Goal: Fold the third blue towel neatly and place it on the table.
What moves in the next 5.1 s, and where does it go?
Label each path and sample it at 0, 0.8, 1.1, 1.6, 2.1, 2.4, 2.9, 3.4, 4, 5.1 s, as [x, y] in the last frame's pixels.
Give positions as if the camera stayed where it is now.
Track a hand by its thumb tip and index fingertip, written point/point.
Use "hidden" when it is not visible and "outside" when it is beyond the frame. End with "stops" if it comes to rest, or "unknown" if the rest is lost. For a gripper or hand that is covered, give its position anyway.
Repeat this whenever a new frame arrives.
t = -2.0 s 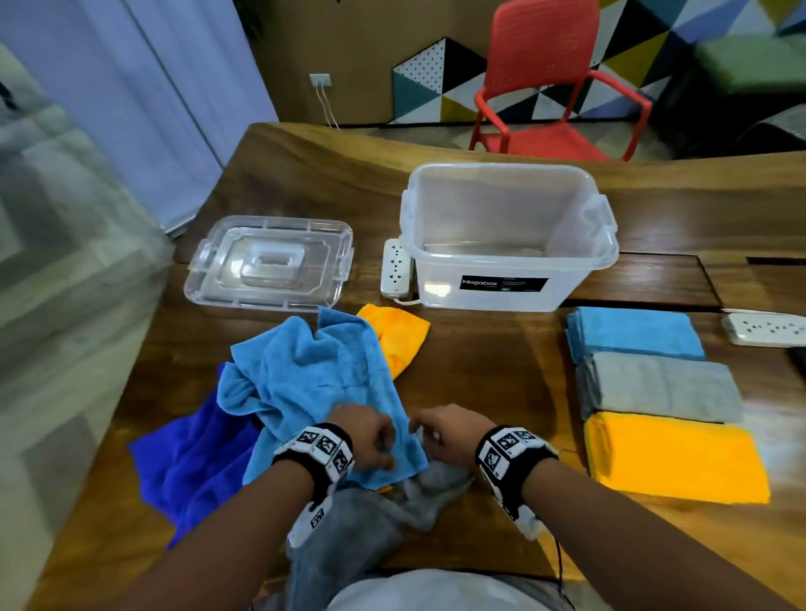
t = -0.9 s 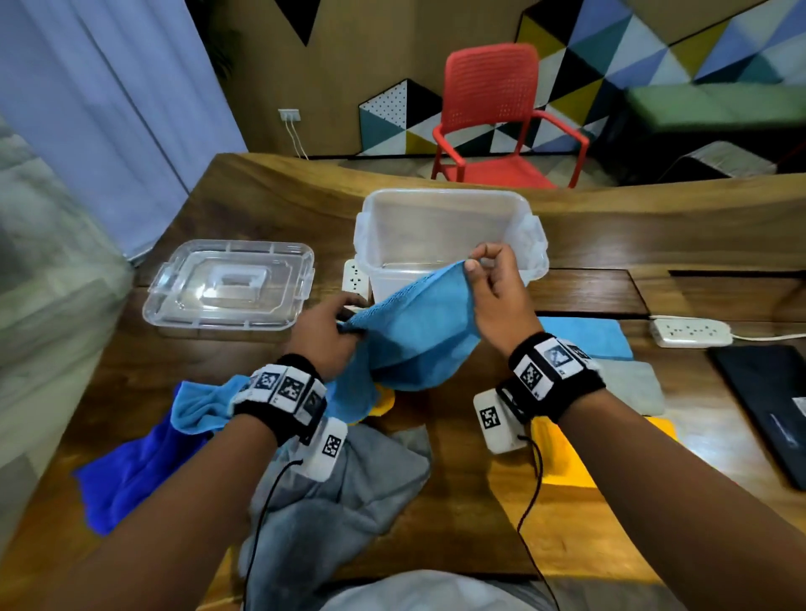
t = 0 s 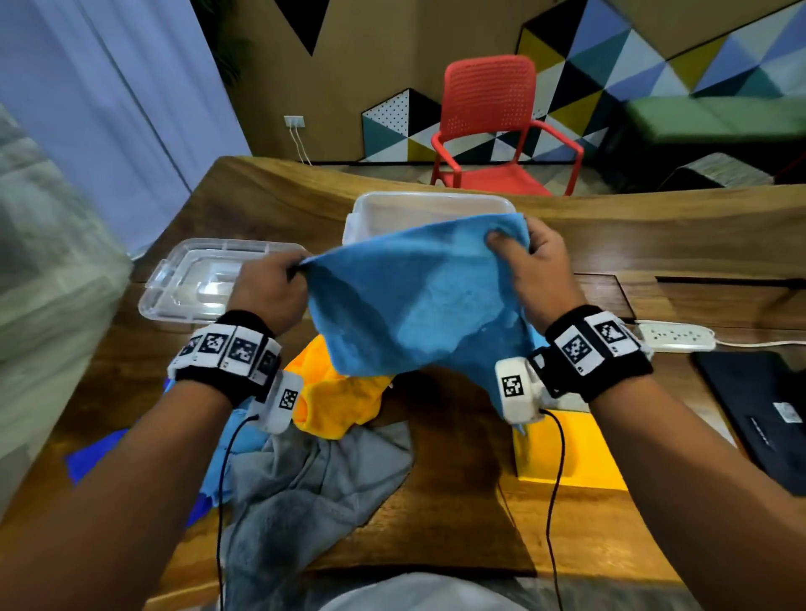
light blue towel: [416, 299] [390, 353] [396, 361] [392, 400] [391, 310] [396, 292] [387, 396] [385, 422] stops
left hand: [297, 272]/[316, 258] [289, 228]/[289, 229] [310, 295]/[316, 286] [312, 418]/[331, 424] [288, 217]/[291, 206] [287, 248]/[296, 253] [303, 424]/[301, 434] [291, 437]/[267, 450] [283, 425]/[265, 437] [331, 452]/[338, 409]
right hand: [487, 233]/[486, 236] [517, 258]/[512, 249] [485, 304]/[492, 301] [468, 426]/[472, 431] [497, 232]/[502, 230] [512, 263]/[518, 268] [459, 439]/[464, 450] [464, 458]/[470, 469] [479, 459]/[485, 459] [419, 488]/[420, 439]

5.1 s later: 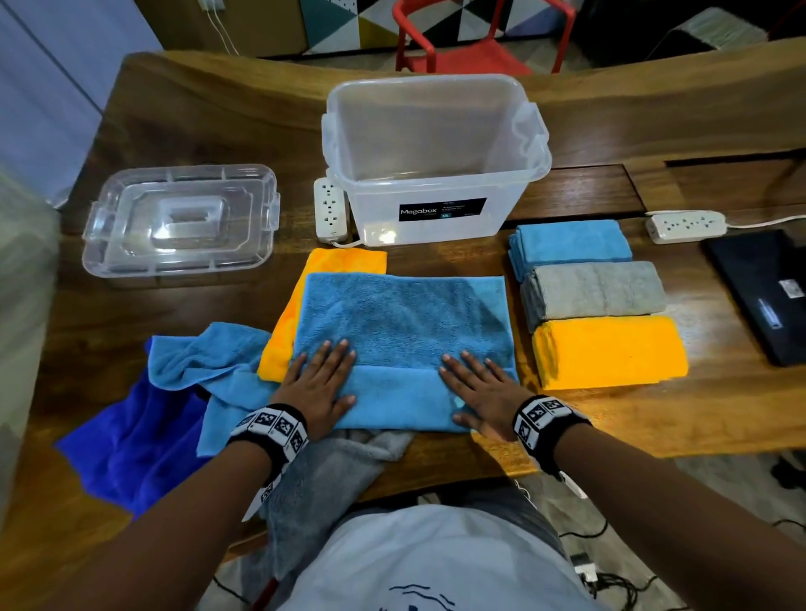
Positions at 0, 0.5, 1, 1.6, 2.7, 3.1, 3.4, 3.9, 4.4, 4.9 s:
light blue towel: [403, 350] [404, 364] [403, 366] [403, 374] [403, 388] [407, 390] stops
left hand: [354, 395]/[350, 350] [358, 381]/[353, 368] [314, 305]/[326, 277] [305, 313]/[317, 305] [311, 419]/[290, 389] [286, 451]/[289, 411] [280, 460]/[281, 422] [290, 455]/[286, 422] [351, 412]/[361, 392] [337, 397]/[346, 389]
right hand: [450, 415]/[442, 367] [446, 410]/[438, 374] [480, 316]/[463, 282] [482, 308]/[480, 300] [498, 408]/[510, 372] [515, 425]/[511, 391] [525, 436]/[522, 402] [517, 436]/[524, 410] [456, 389]/[447, 376] [467, 388]/[465, 388]

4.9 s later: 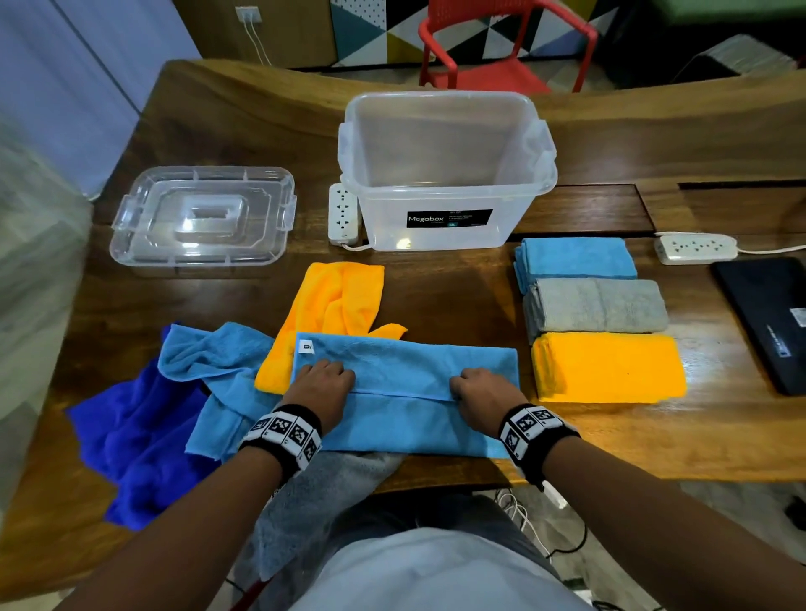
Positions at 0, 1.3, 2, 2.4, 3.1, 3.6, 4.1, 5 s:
light blue towel: [405, 396] [395, 394] [406, 393] [408, 389] [446, 358] [442, 353] [443, 358] [440, 338]
left hand: [336, 393]/[345, 386] [344, 370]/[336, 341] [309, 357]/[290, 364] [312, 329]/[298, 338] [458, 269]/[460, 254] [380, 456]/[409, 421] [395, 431]/[401, 427] [387, 378]/[381, 389]
right hand: [463, 394]/[461, 394] [440, 417]/[469, 353] [439, 420]/[465, 354] [450, 399]/[464, 357] [491, 404]/[489, 384] [501, 426]/[477, 399] [500, 428]/[483, 420] [490, 374]/[488, 365]

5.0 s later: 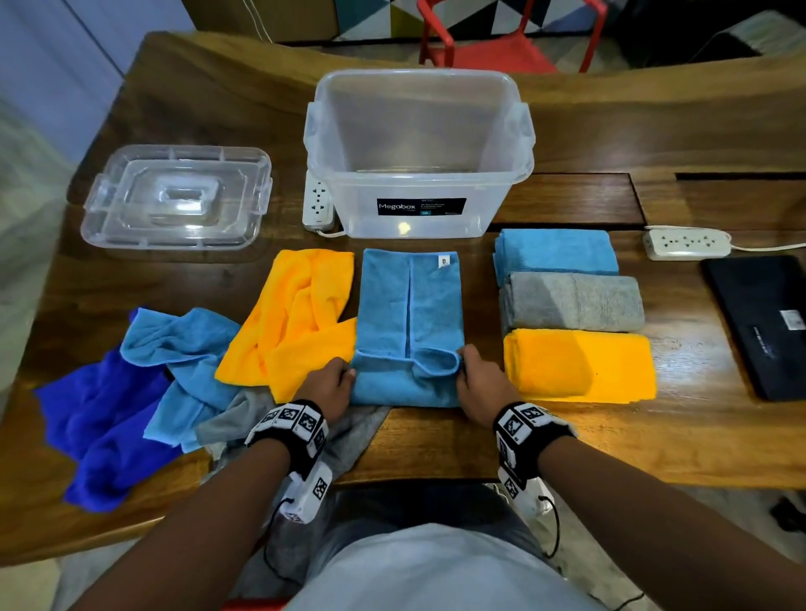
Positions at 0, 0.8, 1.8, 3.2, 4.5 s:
left hand: [352, 369]/[345, 380] [363, 356]/[359, 361] [362, 347]/[354, 351] [368, 381]/[377, 366] [365, 337]/[362, 317]
right hand: [457, 368]/[456, 359] [440, 358]/[441, 339] [441, 352]/[450, 328] [450, 391]/[425, 360] [457, 338]/[461, 326]

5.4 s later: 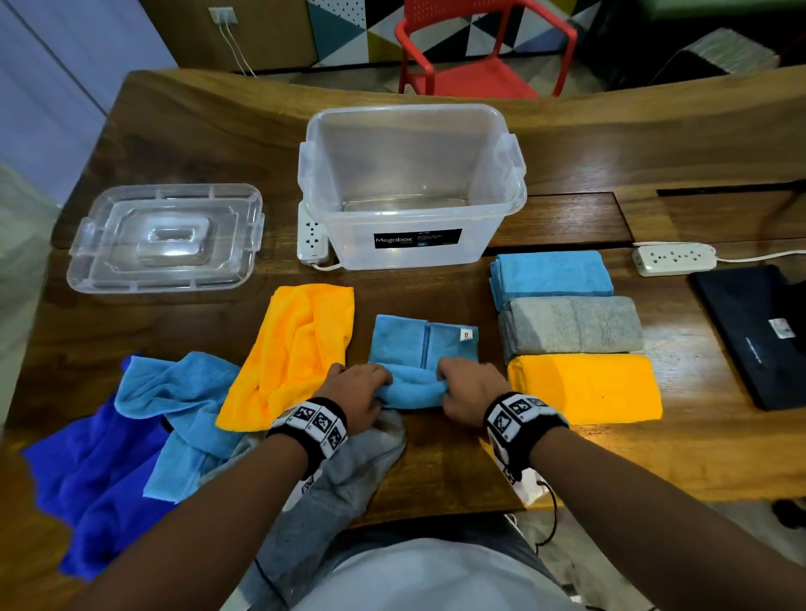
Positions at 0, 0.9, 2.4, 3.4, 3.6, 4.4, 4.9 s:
light blue towel: [422, 362] [418, 342] [421, 341] [413, 334] [433, 313] [564, 261] [563, 269]
left hand: [381, 399]/[391, 377] [383, 330]/[375, 314] [407, 345]/[407, 314] [373, 333]/[369, 313] [388, 309]/[382, 287] [509, 259]/[510, 243] [507, 269]/[506, 254]
right hand: [447, 393]/[442, 379] [431, 350]/[435, 314] [423, 352]/[431, 317] [439, 336]/[453, 323] [472, 305]/[475, 296] [604, 252]/[613, 230] [605, 263]/[607, 251]

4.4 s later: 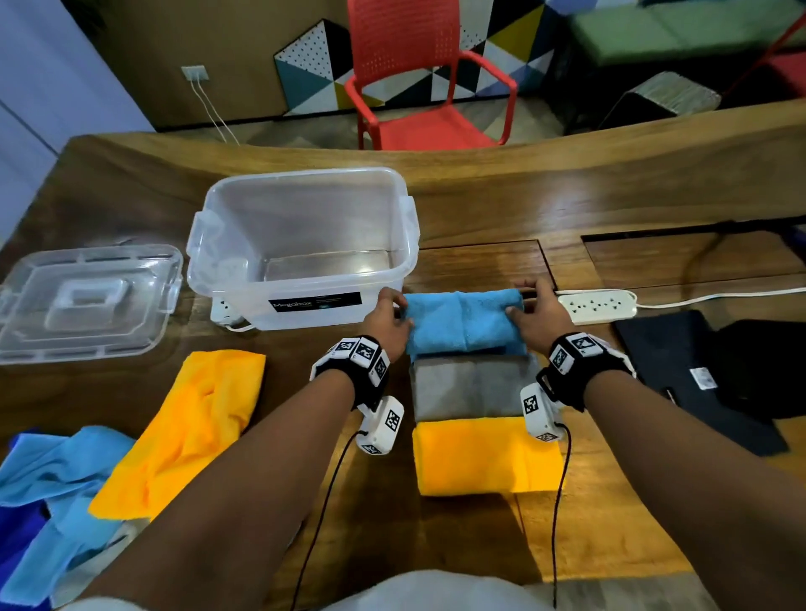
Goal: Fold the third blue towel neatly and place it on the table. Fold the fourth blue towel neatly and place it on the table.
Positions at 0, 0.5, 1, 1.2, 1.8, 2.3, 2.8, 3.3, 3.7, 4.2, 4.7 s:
light blue towel: [57, 498] [57, 498] [57, 498] [57, 498] [57, 498] [57, 498] [57, 498] [57, 498] [90, 484] [80, 500] [40, 396]
crumpled orange towel: [186, 431] [186, 431] [186, 431] [186, 431] [186, 431] [186, 431] [167, 447] [179, 430] [136, 445] outside outside
left hand: [409, 321]/[407, 305] [411, 329]/[413, 313] [467, 371]/[446, 327] [466, 372]/[436, 329] [438, 379]/[428, 337] [243, 417]/[249, 413] [193, 543]/[203, 453] [236, 490]/[248, 422] [116, 467]/[134, 443] [87, 430]/[89, 426] [10, 335]/[28, 311]
right hand: [507, 309]/[514, 287] [512, 319]/[515, 306] [467, 357]/[470, 318] [464, 360]/[466, 320] [465, 362]/[469, 321] [351, 384]/[349, 371] [258, 483]/[234, 445] [310, 449]/[307, 440] [247, 443]/[243, 429] [82, 489]/[108, 440] [121, 338]/[102, 327]

